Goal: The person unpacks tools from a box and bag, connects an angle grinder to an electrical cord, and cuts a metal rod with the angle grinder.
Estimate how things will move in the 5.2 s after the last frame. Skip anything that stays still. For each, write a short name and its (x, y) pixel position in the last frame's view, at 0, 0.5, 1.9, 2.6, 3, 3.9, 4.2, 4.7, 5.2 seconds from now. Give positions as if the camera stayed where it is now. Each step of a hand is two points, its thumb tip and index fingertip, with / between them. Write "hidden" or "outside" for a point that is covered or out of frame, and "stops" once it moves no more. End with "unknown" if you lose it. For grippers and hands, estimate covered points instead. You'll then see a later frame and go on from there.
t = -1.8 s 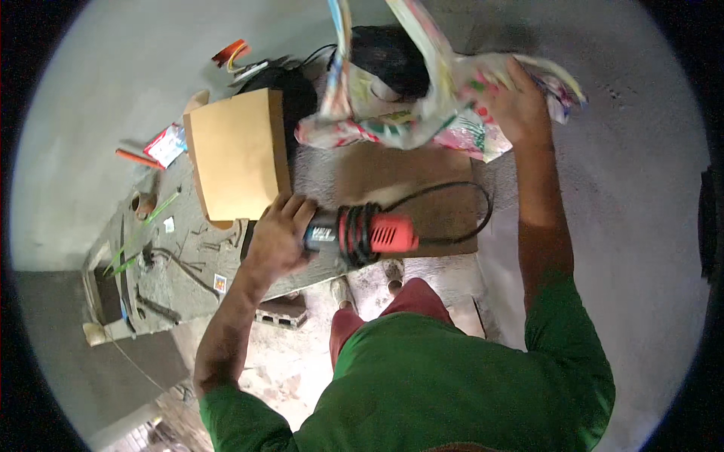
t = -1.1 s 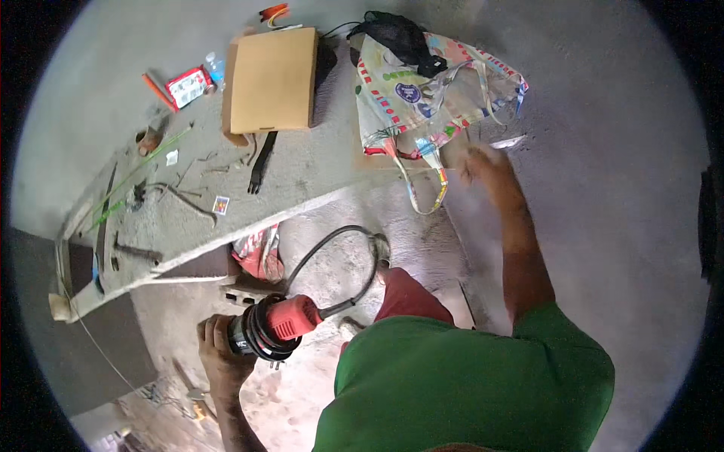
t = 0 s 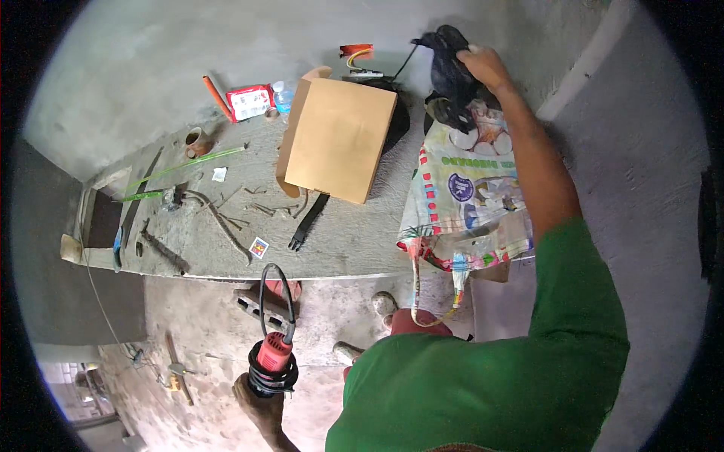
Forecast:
red and black angle grinder: (271, 368) (272, 396) outside outside outside outside (141, 445) (143, 437) (138, 430)
black strap harness bundle: (450, 79) (350, 87) (335, 96) stops
left hand: (278, 383)/(251, 377) (284, 411)/(258, 408) outside outside/(154, 448) outside (132, 448)/(134, 445) (131, 438)/(134, 437) (135, 430)/(136, 427) (130, 431)/(132, 428)
right hand: (459, 52)/(467, 53) (340, 57)/(347, 52) outside/(203, 450) (156, 449)/outside outside outside/(136, 450) (144, 447)/(141, 444) (143, 437)/(138, 431) (158, 435)/(159, 431)

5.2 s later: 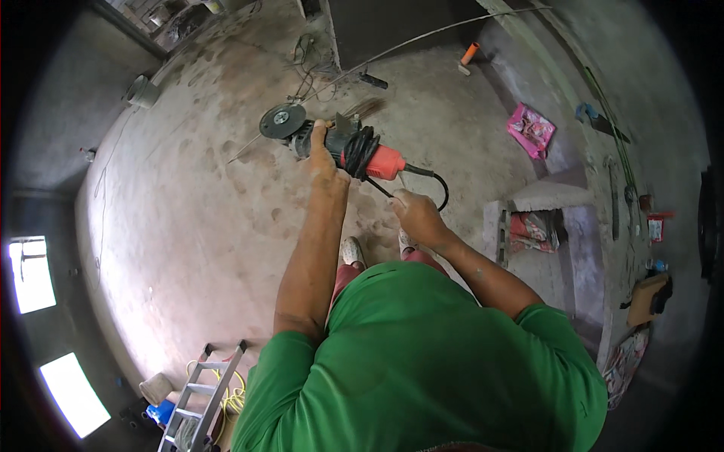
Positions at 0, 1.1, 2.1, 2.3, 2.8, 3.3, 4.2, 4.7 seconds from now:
red and black angle grinder: (345, 145) (335, 149) (332, 164) (347, 154) (362, 146) (367, 145) (372, 156) (378, 164)
left hand: (321, 119)/(330, 123) (314, 133)/(326, 131) (331, 143)/(325, 136) (350, 131)/(346, 120) (366, 118)/(360, 111) (368, 118)/(366, 114) (374, 134)/(375, 126) (383, 145)/(385, 136)
right hand: (392, 205)/(395, 203) (368, 203)/(374, 203) (348, 158)/(355, 149) (367, 149)/(364, 141) (387, 146)/(385, 129) (401, 143)/(399, 131) (403, 155)/(398, 147) (403, 159)/(396, 150)

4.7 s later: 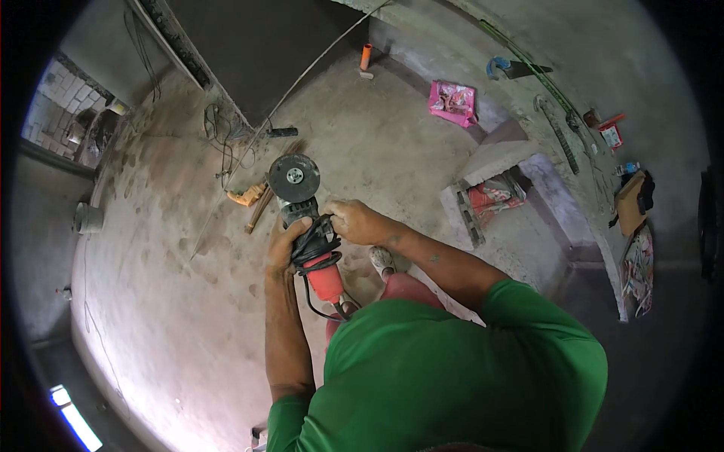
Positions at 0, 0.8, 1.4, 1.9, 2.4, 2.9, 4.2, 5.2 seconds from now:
red and black angle grinder: (311, 237) (278, 194) (281, 218) (290, 223) (285, 204) (264, 218) (296, 152) (465, 52)
left hand: (307, 220)/(306, 206) (252, 205)/(255, 191) (253, 226)/(263, 201) (257, 220)/(274, 199) (274, 199)/(266, 187) (245, 209)/(242, 202) (280, 135)/(286, 133) (460, 26)/(481, 42)
right hand: (332, 220)/(322, 214) (316, 243)/(307, 243) (322, 225)/(303, 214) (332, 215)/(323, 211) (357, 252)/(355, 250) (370, 193)/(363, 191) (520, 145)/(512, 146) (446, 100)/(439, 89)

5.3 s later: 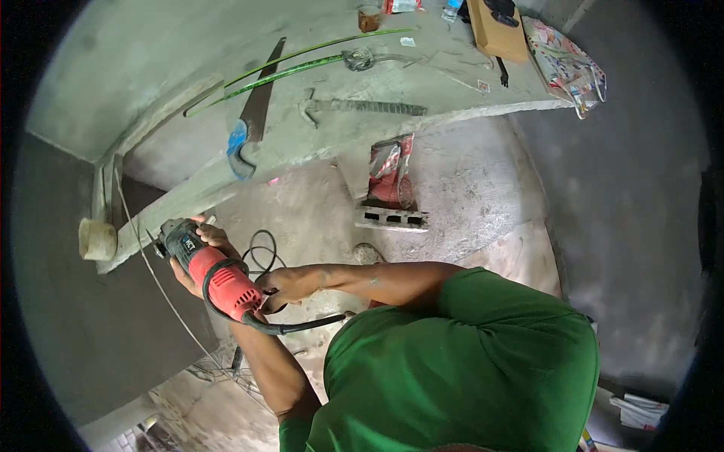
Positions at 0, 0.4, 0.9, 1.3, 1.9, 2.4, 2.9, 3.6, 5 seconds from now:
red and black angle grinder: (206, 266) (238, 169) (274, 107) (289, 102) (287, 95) (287, 88) (280, 101) stops
left hand: (170, 260)/(200, 221) (223, 146)/(228, 142) (273, 89)/(268, 89) (287, 88)/(280, 91) (302, 101)/(265, 100) (307, 95)/(267, 94) (291, 106)/(249, 97) (282, 311)/(271, 304) (234, 355)/(234, 354)
right hand: (265, 314)/(266, 306) (356, 203)/(362, 209) (442, 195)/(446, 192) (431, 203)/(432, 201) (402, 211)/(401, 208) (387, 209)/(377, 200) (372, 216)/(366, 216) (275, 303)/(265, 299) (245, 340)/(248, 338)

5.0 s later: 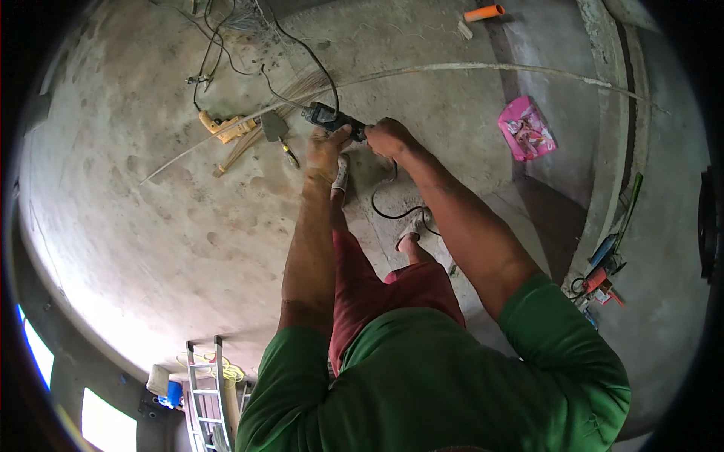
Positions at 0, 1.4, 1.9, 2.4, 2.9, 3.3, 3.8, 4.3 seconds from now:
red and black angle grinder: (605, 271) (605, 273) (604, 270) (616, 280) (613, 294) (586, 277) (604, 279) (592, 261)
black power strip: (336, 121) (308, 92) stops
left hand: (347, 125)/(345, 121) (313, 202)/(306, 190) (364, 257)/(356, 238) (400, 233)/(390, 210) (605, 291)/(608, 262) (598, 269)/(597, 248) (605, 271)/(603, 245) (588, 243)/(591, 220)
right hand: (372, 140)/(373, 142) (596, 270)/(590, 278) (601, 261)/(596, 265) (603, 275)/(613, 281) (591, 304)/(616, 290) (557, 291)/(567, 255) (582, 296)/(579, 268) (566, 282)/(565, 249)

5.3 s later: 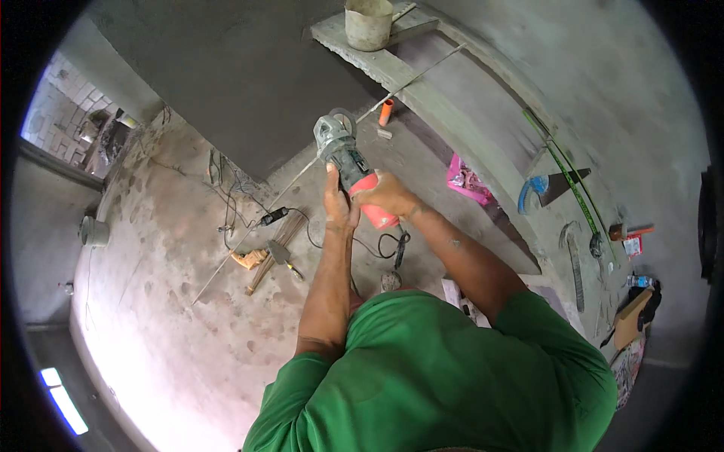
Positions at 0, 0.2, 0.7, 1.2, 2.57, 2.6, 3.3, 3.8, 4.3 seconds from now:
red and black angle grinder: (353, 172) (355, 169) (372, 161) (394, 123) (396, 107) (396, 107) (419, 99) stops
long thin metal rod: (308, 166) (308, 166) (308, 166) (308, 166) (345, 136) (346, 136) (364, 129) stops
left hand: (327, 165)/(346, 158) (331, 161)/(350, 155) (357, 152)/(364, 148) (385, 119)/(385, 124) (341, 141)/(338, 141) (341, 141)/(338, 141) (363, 133)/(361, 133) stops
right hand: (357, 197)/(363, 185) (359, 195)/(363, 185) (384, 193)/(392, 174) (400, 149)/(411, 131) (401, 131)/(416, 119) (400, 131)/(417, 118) (423, 125)/(439, 113) stops

